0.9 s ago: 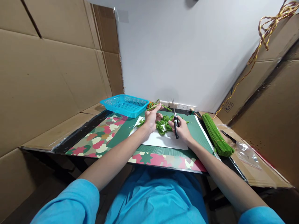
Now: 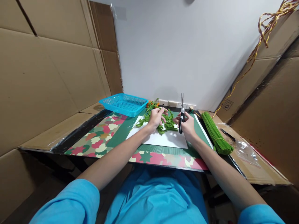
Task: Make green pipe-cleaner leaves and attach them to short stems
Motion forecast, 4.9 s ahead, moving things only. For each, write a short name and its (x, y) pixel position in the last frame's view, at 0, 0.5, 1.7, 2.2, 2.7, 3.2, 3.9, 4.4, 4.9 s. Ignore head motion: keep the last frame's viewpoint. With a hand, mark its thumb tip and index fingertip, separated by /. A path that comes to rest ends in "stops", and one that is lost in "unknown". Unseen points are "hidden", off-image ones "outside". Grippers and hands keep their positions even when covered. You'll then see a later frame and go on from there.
black-and-white handled scissors: (182, 114) (181, 115) (186, 113) stops
green pipe cleaner: (163, 110) (170, 116) (171, 114) (171, 115) (172, 115) (172, 115) (173, 119) (173, 124) (171, 128)
left hand: (167, 107)/(167, 112) (176, 119)/(172, 124) (173, 114)/(167, 120) (172, 114)/(166, 120) (173, 114)/(167, 120) (174, 115)/(167, 121) (177, 116)/(174, 124) (180, 123)/(178, 128) (180, 126)/(178, 130)
right hand: (173, 119)/(178, 117) (171, 122)/(177, 118) (175, 119)/(181, 114) (175, 118)/(181, 114) (175, 118)/(182, 114) (176, 117)/(183, 114) (178, 116)/(184, 113) (179, 115)/(185, 114) (177, 117)/(183, 115)

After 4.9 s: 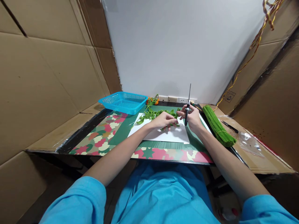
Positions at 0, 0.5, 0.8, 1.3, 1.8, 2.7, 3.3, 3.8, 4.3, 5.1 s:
black-and-white handled scissors: (188, 107) (180, 112) (181, 111) (183, 110) (183, 110) (189, 110) (185, 113) (184, 114) (183, 116) (182, 116)
green pipe cleaner: (171, 123) (173, 121) (174, 121) (174, 121) (174, 120) (174, 116) (174, 116) (173, 113) hidden hidden
left hand: (180, 121)/(178, 125) (174, 125)/(173, 124) (175, 126)/(174, 125) (177, 126)/(174, 126) (180, 126)/(175, 127) (177, 119)/(175, 122) (175, 120)/(176, 120) (174, 114)/(176, 114) (164, 106)/(163, 112) (164, 113)/(165, 118)
right hand: (177, 112)/(183, 109) (171, 121)/(177, 116) (172, 119)/(177, 114) (174, 119)/(179, 113) (173, 120)/(178, 113) (186, 117)/(190, 111) (188, 118)/(187, 113) (186, 118)/(185, 111) (186, 121)/(185, 118) (178, 124)/(177, 125)

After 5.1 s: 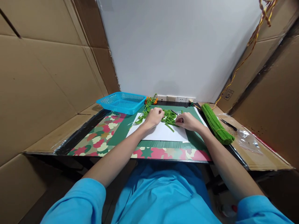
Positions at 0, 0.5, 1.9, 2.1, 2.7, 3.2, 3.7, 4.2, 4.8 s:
green pipe cleaner: hidden (163, 110) (172, 112) (171, 111) (169, 114) (173, 113) stops
bunch of short green pipe-cleaner pieces: (171, 126) (165, 131) (167, 133) stops
left hand: (163, 112)/(163, 117) (164, 109)/(165, 112) (171, 106)/(168, 113) (172, 109)/(169, 116) (172, 111)/(172, 116) (174, 113)/(175, 113) (177, 116)/(177, 112) (176, 116)/(175, 107) (174, 113)/(174, 106)
right hand: (176, 123)/(175, 125) (171, 131)/(168, 131) (175, 114)/(174, 112) (175, 114)/(173, 112) (171, 121)/(167, 120) (177, 115)/(170, 115) (174, 115)/(169, 115) (172, 114)/(170, 114) (173, 112)/(173, 115)

